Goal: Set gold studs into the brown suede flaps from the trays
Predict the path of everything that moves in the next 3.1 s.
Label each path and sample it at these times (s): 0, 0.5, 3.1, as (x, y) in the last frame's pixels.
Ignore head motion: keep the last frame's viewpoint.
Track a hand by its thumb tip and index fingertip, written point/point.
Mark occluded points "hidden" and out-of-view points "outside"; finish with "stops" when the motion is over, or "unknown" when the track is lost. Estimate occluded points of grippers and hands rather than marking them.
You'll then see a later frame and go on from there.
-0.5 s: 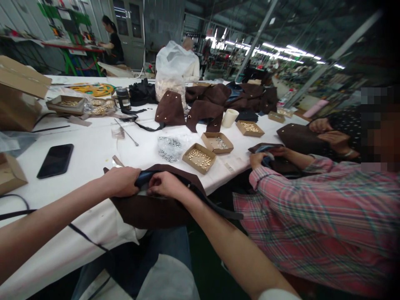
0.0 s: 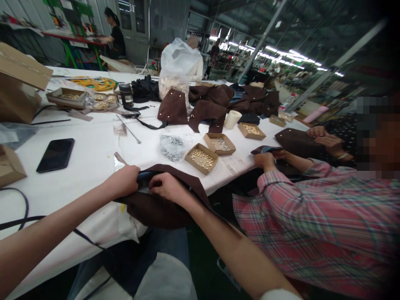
right hand: (151, 193)/(149, 191) (149, 193)/(150, 189) (146, 180)/(144, 179)

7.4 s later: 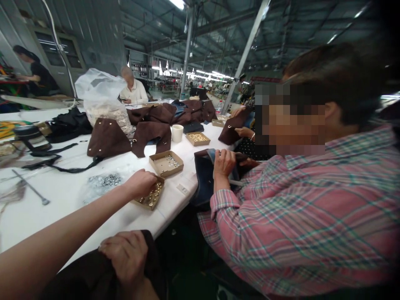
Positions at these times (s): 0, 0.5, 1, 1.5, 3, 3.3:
brown suede bag piece with blue lining: (103, 275) (97, 274) outside outside outside outside
left hand: (155, 185)/(153, 188) (152, 182)/(154, 185) (133, 217)/(133, 213) outside outside outside
right hand: (106, 256)/(103, 250) (106, 255)/(103, 249) (117, 288)/(109, 275) outside outside outside

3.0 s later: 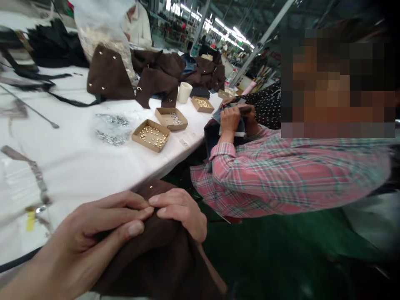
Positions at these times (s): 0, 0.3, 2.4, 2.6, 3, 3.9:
brown suede bag piece with blue lining: (156, 254) (163, 235) (128, 202) (126, 199) (123, 205) (116, 202)
gold stud: (154, 209) (153, 191) hidden hidden hidden hidden
left hand: (139, 226)/(148, 228) (111, 225)/(131, 197) (89, 169)/(97, 174) (86, 164)/(96, 166) (93, 181)/(89, 174) (93, 185)/(92, 180)
right hand: (167, 220)/(156, 216) (168, 203)/(161, 193) (123, 168)/(115, 125) (118, 179)/(114, 156) (118, 175)/(108, 160) (118, 123)/(121, 123)

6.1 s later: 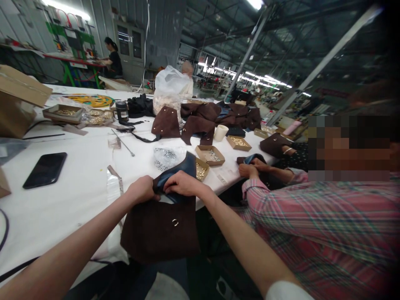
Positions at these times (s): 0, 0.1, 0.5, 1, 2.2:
brown suede bag piece with blue lining: (164, 217) (164, 216) (166, 214) (169, 212) (174, 216)

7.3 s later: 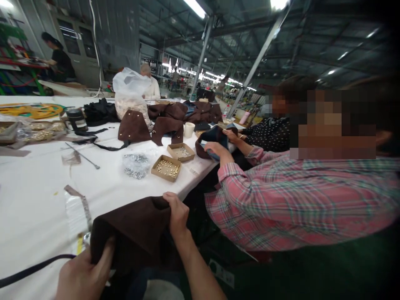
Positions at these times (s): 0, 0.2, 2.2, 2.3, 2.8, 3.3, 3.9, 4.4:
brown suede bag piece with blue lining: (134, 233) (137, 229) (148, 211) (148, 212) (147, 216) (163, 245) (148, 286) (147, 286)
left hand: (111, 248)/(113, 250) (112, 235)/(109, 248) (161, 166)/(161, 169) (161, 165)/(161, 168) (162, 163)/(163, 165) (170, 204)/(170, 205) (161, 229)/(167, 229) (160, 230)/(166, 229)
right hand: (169, 201)/(164, 198) (166, 202)/(164, 200) (173, 194)/(168, 192) (173, 194)/(168, 192) (172, 195)/(168, 192) (180, 214)/(173, 209) (178, 230)/(169, 227) (176, 232)/(166, 230)

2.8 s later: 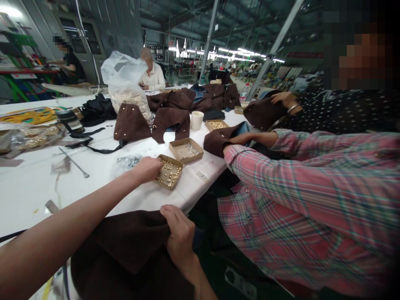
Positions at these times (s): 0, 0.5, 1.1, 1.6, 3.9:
brown suede bag piece with blue lining: (125, 254) outside outside outside outside
left hand: (158, 168)/(159, 171) (154, 243)/(157, 241) outside/(143, 296) outside/(140, 298) (101, 278)/(109, 271)
right hand: (166, 217)/(160, 213) (171, 255)/(160, 250) (161, 299)/(143, 297) outside (188, 268)/(180, 239)

